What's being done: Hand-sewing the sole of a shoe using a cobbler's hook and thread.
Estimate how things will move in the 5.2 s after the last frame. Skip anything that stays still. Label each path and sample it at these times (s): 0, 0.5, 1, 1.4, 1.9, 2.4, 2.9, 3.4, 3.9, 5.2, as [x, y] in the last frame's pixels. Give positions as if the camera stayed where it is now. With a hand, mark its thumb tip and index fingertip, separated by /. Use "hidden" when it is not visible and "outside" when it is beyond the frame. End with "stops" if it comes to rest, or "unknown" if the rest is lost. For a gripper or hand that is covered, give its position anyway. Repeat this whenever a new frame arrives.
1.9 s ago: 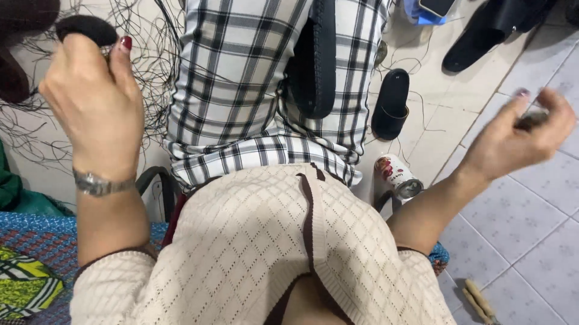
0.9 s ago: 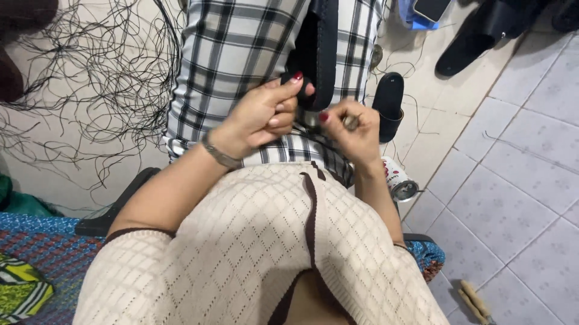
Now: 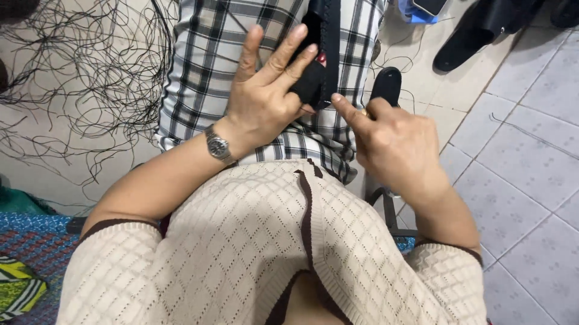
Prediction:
black sandal with stitched sole: [324, 45] [322, 47] [317, 43] [317, 43] [320, 40] [318, 45] [320, 42] [291, 78] [275, 70] [267, 61]
wooden-handled cobbler's hook: [360, 112] [345, 111] [342, 112] [338, 111] [357, 126] [363, 122] [392, 117] [316, 143] [294, 141] [273, 124]
black sewing thread: [237, 27] [231, 55] [306, 118] [307, 112] [317, 115] [327, 118] [351, 112] hidden hidden hidden
left hand: [326, 90]/[296, 92] [330, 102]/[293, 85] [294, 134]/[307, 122] [298, 119]/[297, 107] [315, 115]/[297, 96] [308, 110]/[302, 101] [325, 132]/[293, 110] [292, 140]/[264, 136] [271, 135]/[256, 132] [269, 122]/[255, 116]
right hand: [363, 120]/[335, 95] [334, 112]/[328, 97] [337, 117]/[335, 107] [335, 115]/[330, 106] [363, 135]/[334, 110] [331, 128]/[338, 121] [374, 112]/[375, 116] [324, 148]/[314, 124] [294, 143]/[272, 122] [271, 127]/[259, 110]

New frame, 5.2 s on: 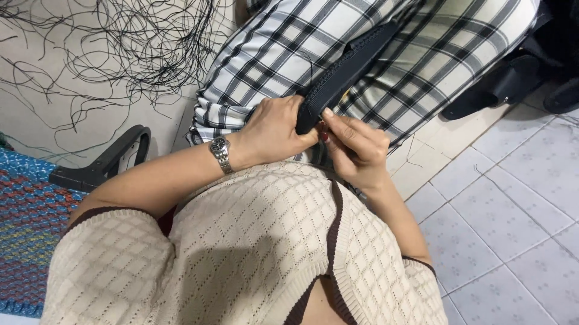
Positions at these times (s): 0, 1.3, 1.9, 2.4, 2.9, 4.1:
black sandal with stitched sole: [346, 70] [350, 77] [346, 75] [351, 85] [373, 99] [343, 79]
wooden-handled cobbler's hook: [331, 131] [341, 133] [326, 137] [363, 182] [391, 165] [334, 143]
black sewing thread: hidden [294, 122] [301, 109] [349, 146] [353, 155] hidden
left hand: [320, 127]/[304, 117] [280, 140]/[284, 129] [300, 136]/[284, 125] [316, 139]/[317, 94] [324, 157]/[334, 77] [316, 135]/[305, 124]
right hand: [326, 133]/[323, 115] [335, 141]/[337, 110] [327, 141]/[322, 125] [374, 182]/[357, 164] [363, 161]/[365, 155] [334, 147]/[322, 126]

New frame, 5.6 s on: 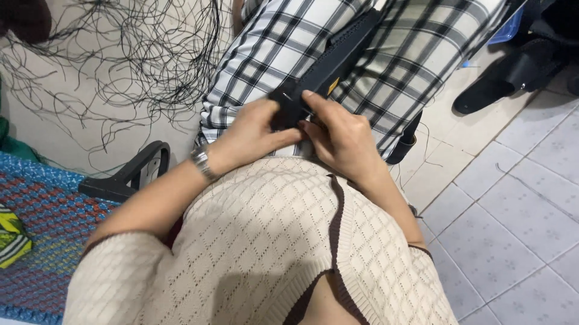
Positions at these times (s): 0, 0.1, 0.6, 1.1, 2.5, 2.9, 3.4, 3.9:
wooden-handled cobbler's hook: [318, 123] [330, 126] [328, 125] [326, 125] [324, 132] [375, 164] [359, 149] [352, 148]
black sewing thread: hidden [280, 106] [245, 95] [282, 121] [295, 107] [345, 132] [330, 129] [333, 124]
left hand: [294, 128]/[284, 117] [269, 124]/[265, 123] [197, 85]/[199, 89] [275, 141]/[276, 128] [299, 130]/[278, 127] [294, 119]/[278, 84] [296, 124]/[287, 79] [298, 127]/[292, 83]
right hand: [306, 123]/[303, 98] [316, 127]/[318, 103] [320, 128]/[321, 108] [318, 130]/[317, 109] [324, 137]/[318, 113] [366, 163]/[356, 151] [331, 159]/[332, 154] [330, 151]/[336, 143]

